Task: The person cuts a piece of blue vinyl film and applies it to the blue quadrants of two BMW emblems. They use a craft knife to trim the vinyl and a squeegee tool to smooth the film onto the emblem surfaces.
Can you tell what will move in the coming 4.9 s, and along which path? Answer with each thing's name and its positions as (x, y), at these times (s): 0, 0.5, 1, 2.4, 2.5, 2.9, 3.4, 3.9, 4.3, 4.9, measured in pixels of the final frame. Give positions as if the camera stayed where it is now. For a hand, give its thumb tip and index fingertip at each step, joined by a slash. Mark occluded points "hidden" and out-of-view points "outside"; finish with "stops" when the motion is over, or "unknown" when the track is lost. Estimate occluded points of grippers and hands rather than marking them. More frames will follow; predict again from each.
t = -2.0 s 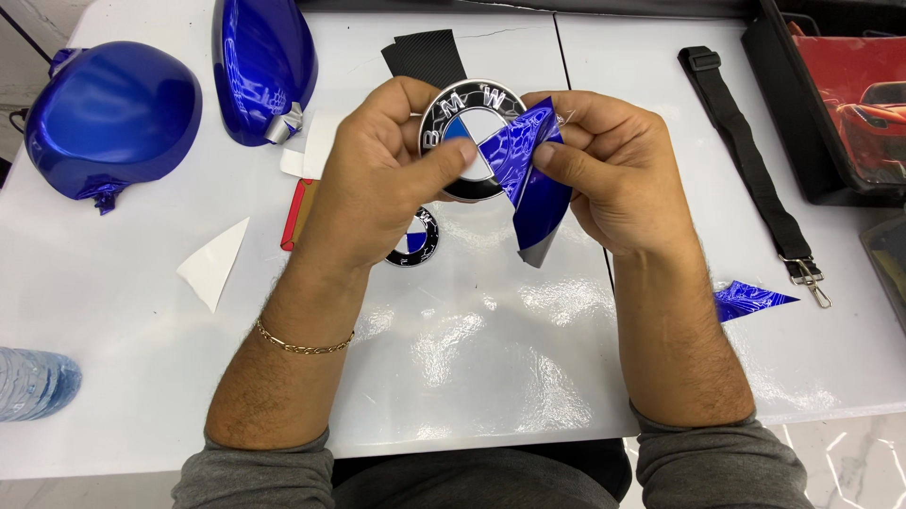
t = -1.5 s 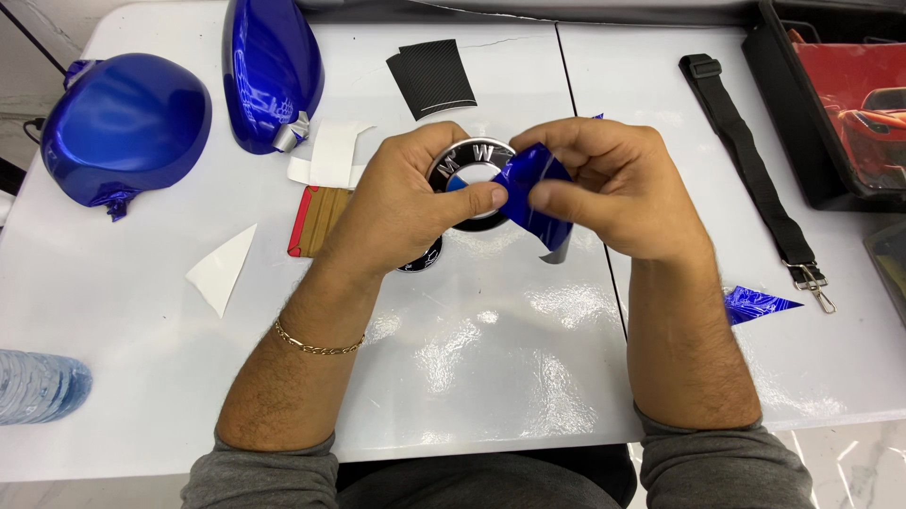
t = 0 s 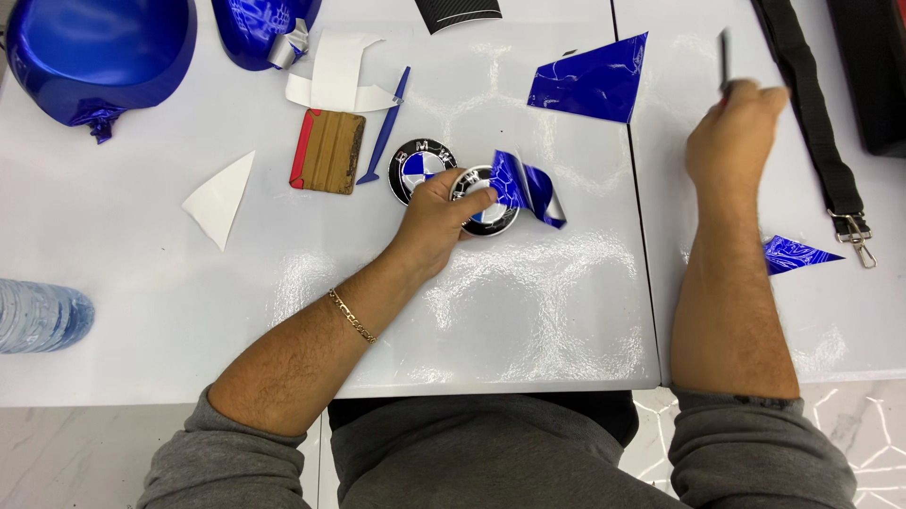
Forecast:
curled blue vinyl piece with silver backing: (527, 187) (505, 162) (505, 172) (523, 155) (524, 155) (520, 154) (533, 159) (522, 155) (506, 157) (553, 145)
black and red craft knife: (725, 73) (712, 166) (629, 192) (590, 190) (591, 188) (586, 187) (589, 189) (583, 187) (702, 184) (743, 222)
left hand: (496, 194)/(492, 181) (484, 182)/(478, 168) (489, 178)/(480, 185) (497, 176)/(491, 192) (500, 175)/(494, 191) (496, 170)/(493, 187) (501, 183)/(498, 188) (489, 174)/(489, 182) (496, 170)/(477, 179) (502, 184)/(507, 175)
right hand: (727, 107)/(726, 94) (737, 191)/(682, 175) (632, 183)/(590, 149) (523, 185)/(568, 174) (523, 185)/(571, 171) (517, 190)/(566, 169) (525, 184)/(570, 168) (520, 200)/(563, 170) (792, 205)/(682, 109) (641, 212)/(645, 176)

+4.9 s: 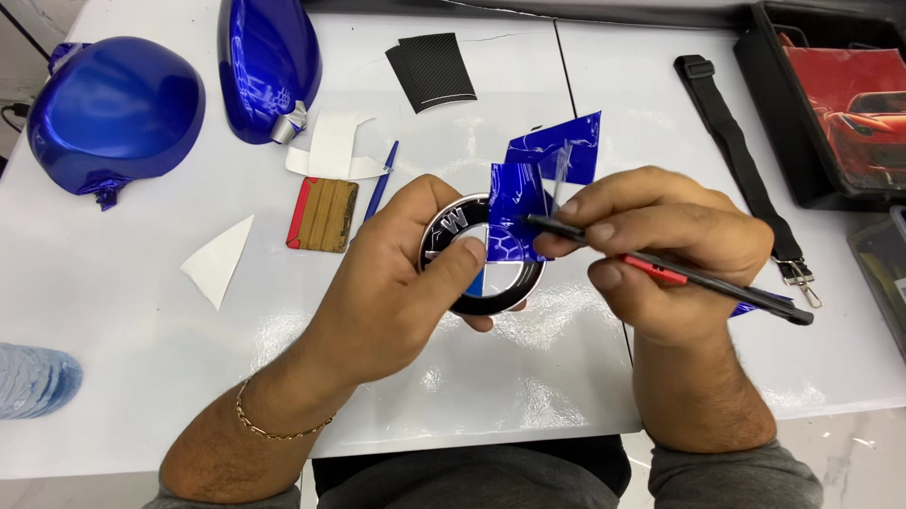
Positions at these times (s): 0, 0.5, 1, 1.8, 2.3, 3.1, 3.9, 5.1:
black and red craft knife: (668, 269) (655, 255) (678, 295) (672, 294) (669, 291) (670, 294) stops
left hand: (483, 243)/(486, 235) (479, 242)/(481, 237) (487, 257)/(491, 248) stops
right hand: (593, 263)/(593, 235) (597, 256)/(598, 215) (563, 278)/(604, 259) (539, 276)/(585, 257) (536, 274)/(580, 256) (540, 270)/(583, 262) (545, 272)/(584, 262) (549, 263)/(591, 262)

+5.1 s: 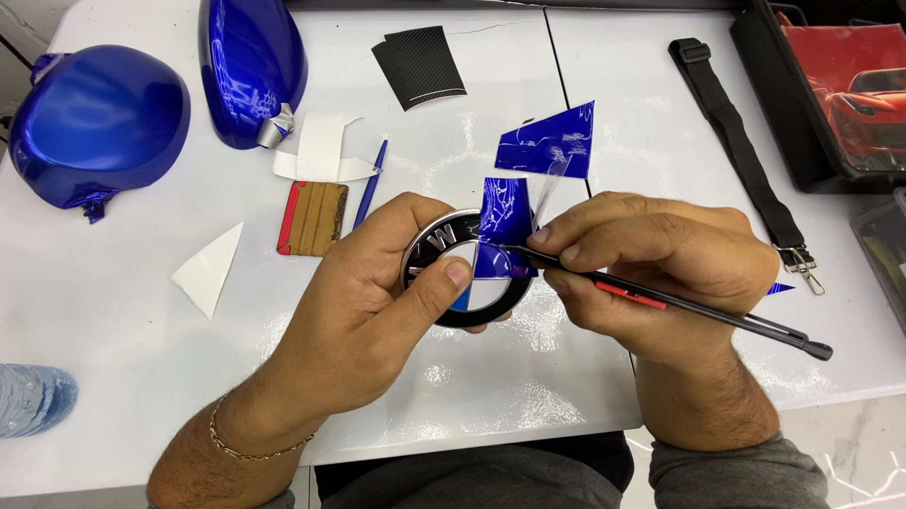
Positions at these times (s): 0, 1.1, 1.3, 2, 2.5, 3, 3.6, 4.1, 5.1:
round BMW emblem: (469, 269) (471, 265) (468, 261) (468, 260) (468, 259) (466, 255) stops
curled blue vinyl piece with silver backing: (505, 223) (506, 219) (505, 215) (504, 213) (503, 208) (501, 204) (498, 204) (496, 203) (492, 198)
black and red craft knife: (665, 300) (668, 302) (665, 303) (663, 309) (657, 315) (651, 322) stops
left hand: (466, 265)/(476, 246) (465, 263)/(477, 247) (464, 257)/(471, 244) (463, 256)/(473, 239) (460, 258)/(470, 235) (460, 261)/(468, 232) (455, 259)/(461, 237) (452, 256)/(458, 236) (450, 258)/(454, 231)

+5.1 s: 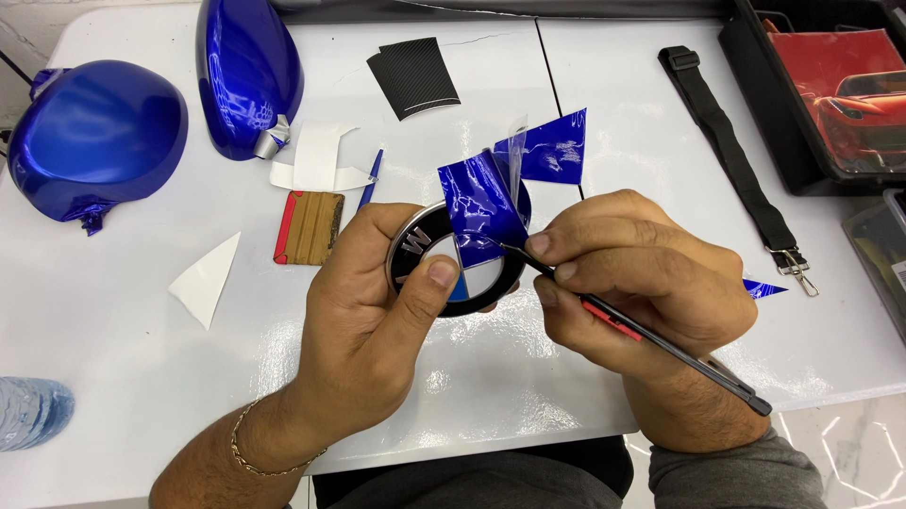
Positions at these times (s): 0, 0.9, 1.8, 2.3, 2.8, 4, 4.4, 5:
round BMW emblem: (456, 257) (454, 255) (454, 253) (452, 253) (451, 252) (451, 247) (447, 248) (451, 229)
curled blue vinyl piece with silver backing: (484, 205) (478, 200) (471, 197) (465, 194) (461, 194) (463, 188) (458, 188) (481, 173)
black and red craft knife: (637, 327) (633, 329) (629, 330) (626, 332) (626, 337) (628, 342) (732, 322) (638, 225)
left hand: (444, 264)/(448, 238) (446, 266)/(445, 238) (440, 263)/(438, 229) (438, 266)/(435, 227) (435, 267)/(427, 228) (435, 257)/(431, 214) (434, 255)/(429, 210) (475, 230)/(443, 204)
right hand: (536, 262)/(564, 277) (536, 266)/(568, 282) (535, 266)/(566, 281) (534, 268)/(566, 284) (537, 278)/(569, 289) (541, 281)/(574, 286) (744, 336)/(621, 210) (596, 163)/(571, 180)

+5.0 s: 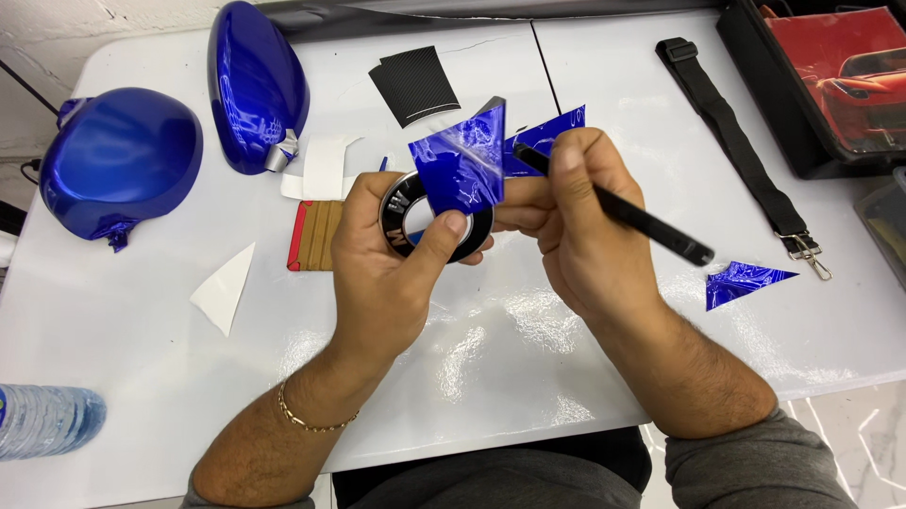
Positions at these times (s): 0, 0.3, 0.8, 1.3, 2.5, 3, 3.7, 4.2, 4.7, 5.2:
round BMW emblem: (436, 218) (445, 217) (459, 224) (471, 240) (448, 232) (417, 200) (416, 202) (461, 189) (477, 211) (490, 209)
curled blue vinyl piece with silver backing: (462, 164) (507, 164) (523, 164) (536, 174) (672, 83) (505, 218) hidden hidden (442, 172) (442, 172)
black and red craft knife: (614, 205) (607, 218) (627, 196) (636, 185) (756, 110) (549, 204) (483, 131) (567, 204) (578, 229) (585, 217)
left hand: (458, 217)/(428, 195) (468, 212)/(442, 197) (482, 228)/(458, 205) (493, 249)/(476, 223) (470, 237)/(461, 219) (421, 200)/(422, 182) (403, 221)/(415, 180) (445, 210)/(446, 169) (459, 228)/(474, 171) (457, 208)/(459, 176)
right hand: (569, 147)/(549, 166) (512, 186)/(580, 172) (526, 187)/(588, 151) (545, 190)/(595, 156) (660, 94)/(730, 63) (502, 210)/(526, 189) (461, 166)/(467, 166) (517, 201)/(548, 180) (501, 218)/(562, 201) (509, 214)/(559, 199)

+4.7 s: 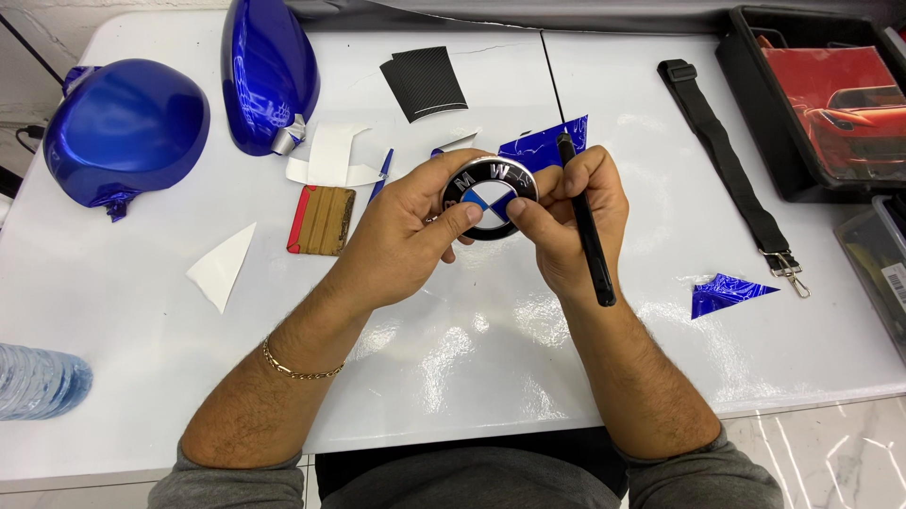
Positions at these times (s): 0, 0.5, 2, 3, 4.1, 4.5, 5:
round BMW emblem: (490, 198) (500, 200) (474, 288) (486, 309) stops
black and red craft knife: (586, 219) (591, 212) (553, 231) (548, 226) (585, 204) (561, 185) (536, 225)
flat four-sided blue vinyl sheet: (544, 147) (544, 147) (544, 147) (513, 199) (527, 220) (514, 216) (504, 217)
left hand: (475, 210)/(492, 158) (472, 193)/(475, 164) (462, 281)/(455, 275) (475, 302)/(470, 290) (496, 248)/(489, 207) (487, 244)/(476, 215) (477, 248)/(471, 210)
right hand: (514, 205)/(573, 192) (519, 204)/(568, 193) (524, 211)/(546, 204) (528, 226)/(548, 204) (554, 183)/(533, 192) (545, 238)/(540, 161) (532, 227)/(515, 211)

